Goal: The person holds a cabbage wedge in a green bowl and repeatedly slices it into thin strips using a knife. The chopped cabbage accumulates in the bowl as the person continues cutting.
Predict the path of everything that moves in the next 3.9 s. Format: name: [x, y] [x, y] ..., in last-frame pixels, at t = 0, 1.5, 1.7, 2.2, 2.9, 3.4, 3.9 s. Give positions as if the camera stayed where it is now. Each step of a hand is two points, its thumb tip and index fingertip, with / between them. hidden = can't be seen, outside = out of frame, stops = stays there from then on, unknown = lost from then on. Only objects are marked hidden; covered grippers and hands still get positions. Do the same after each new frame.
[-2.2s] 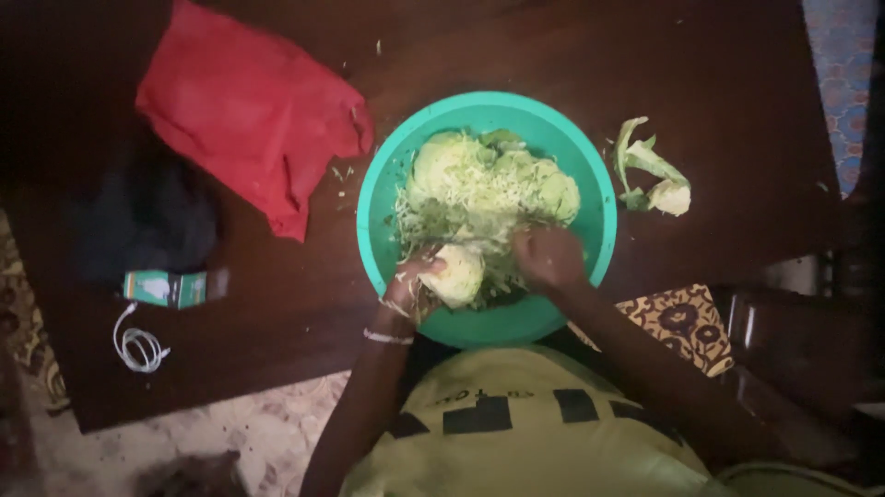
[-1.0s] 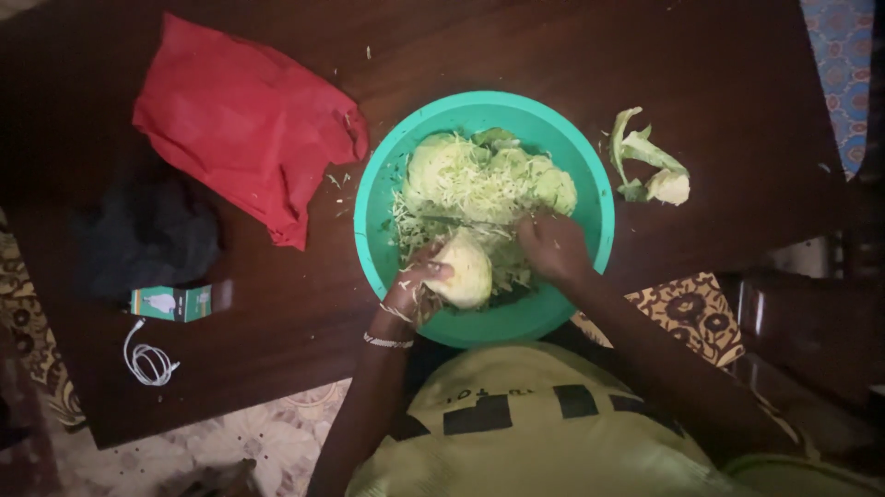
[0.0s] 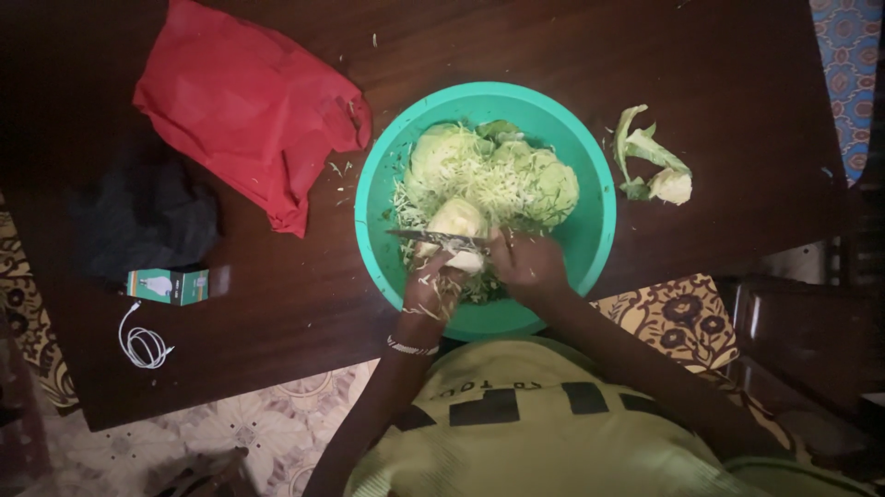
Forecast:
pale cabbage wedge: [455, 235] [461, 241] [465, 237] [464, 243] [464, 260] [462, 266] [463, 253]
kitchen knife: [454, 240] [465, 231] [471, 231] [490, 211] [484, 229] [476, 238] [475, 241]
left hand: [451, 247]/[453, 228] [469, 253]/[443, 224] [471, 257]/[450, 228] [457, 259]/[449, 234] [446, 256]/[452, 238] [435, 254]/[458, 242] [439, 249]/[467, 241]
right hand: [495, 245]/[501, 252] [514, 241]/[516, 235] [512, 236]/[526, 242] [526, 237]/[531, 265] [517, 241]/[524, 254] [516, 241]/[528, 254] [522, 231]/[525, 233]

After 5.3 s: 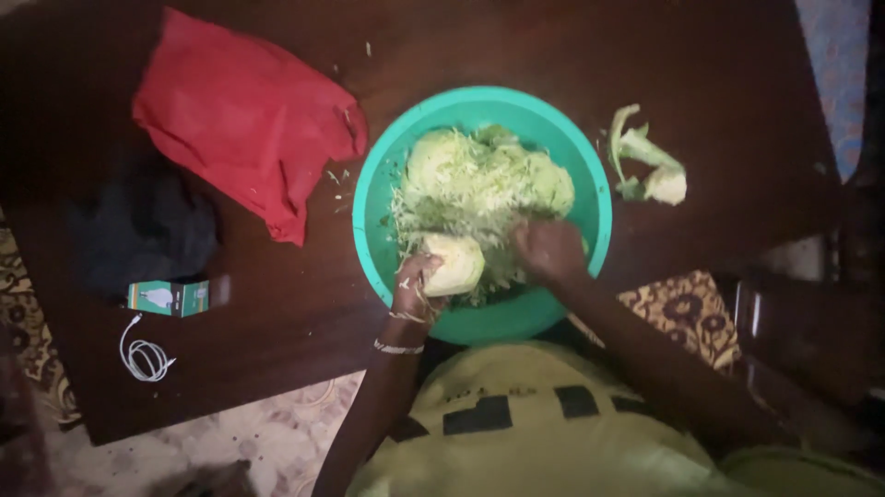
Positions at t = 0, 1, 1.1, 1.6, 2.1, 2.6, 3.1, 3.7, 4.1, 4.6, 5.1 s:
pale cabbage wedge: [452, 264] [443, 252] [443, 254] [451, 258] [461, 256] [463, 247] [447, 224] [440, 237] [440, 239] stops
kitchen knife: [480, 221] [464, 221] [458, 233] [476, 225] [479, 235] [490, 208] [452, 221] [465, 208] [453, 223] [439, 233] [457, 223]
left hand: [433, 260]/[446, 249] [432, 259]/[425, 235] [430, 258]/[426, 238] [441, 272]/[444, 267] [453, 262]/[453, 247] [453, 258]/[452, 232] [453, 238]/[434, 212] [454, 250]/[435, 229] [454, 247]/[443, 233] [452, 252]/[444, 240] [447, 250]/[448, 242]
right hand: [512, 237]/[525, 258] [500, 230]/[510, 256] [499, 229]/[513, 252] [515, 223]/[519, 250] [519, 228]/[530, 240] [524, 214]/[537, 243] [494, 225]/[498, 230] [507, 222]/[521, 246] [492, 228]/[505, 252] [490, 241]/[502, 245] [501, 225]/[514, 252]

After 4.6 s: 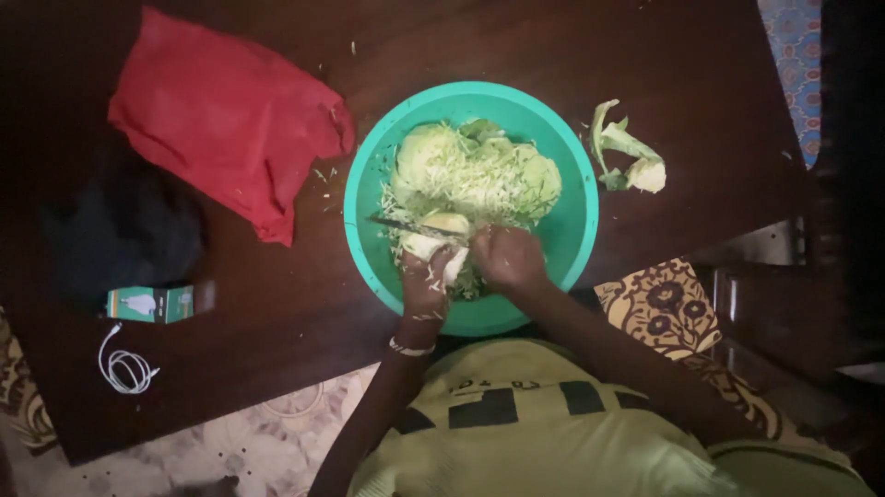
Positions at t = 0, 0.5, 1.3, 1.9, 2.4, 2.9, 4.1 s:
kitchen knife: [434, 232] [452, 221] [442, 225] [475, 212] [457, 224] [441, 225] [456, 229]
left hand: [448, 251]/[439, 239] [442, 249]/[443, 241] [422, 247]/[430, 241] [417, 238]/[431, 229] [426, 245]/[430, 232] [448, 265]/[437, 243] [448, 255]/[438, 230]
right hand: [486, 238]/[497, 243] [497, 223]/[509, 249] [495, 219]/[500, 242] [508, 217]/[515, 240] [499, 225]/[514, 253] [490, 237]/[490, 237] [499, 238]/[507, 243]

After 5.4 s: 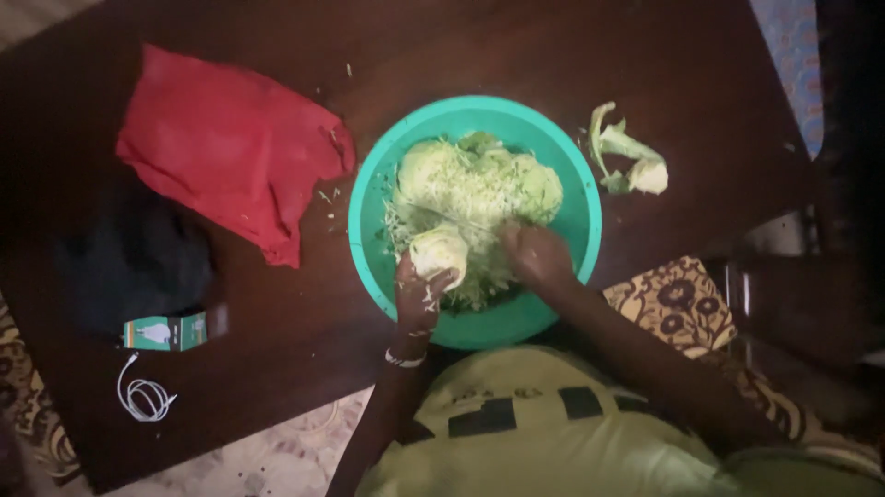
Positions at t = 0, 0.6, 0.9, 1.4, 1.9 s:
kitchen knife: [465, 222] [454, 222] [474, 226] [457, 246] [467, 225]
left hand: [452, 271]/[435, 239] [463, 268]/[439, 233] [443, 273]/[426, 244] [452, 267]/[440, 243] [455, 275]/[449, 257]
right hand: [506, 230]/[502, 242] [493, 231]/[500, 252] [509, 226]/[507, 233] [497, 236]/[513, 264] [506, 224]/[522, 259]

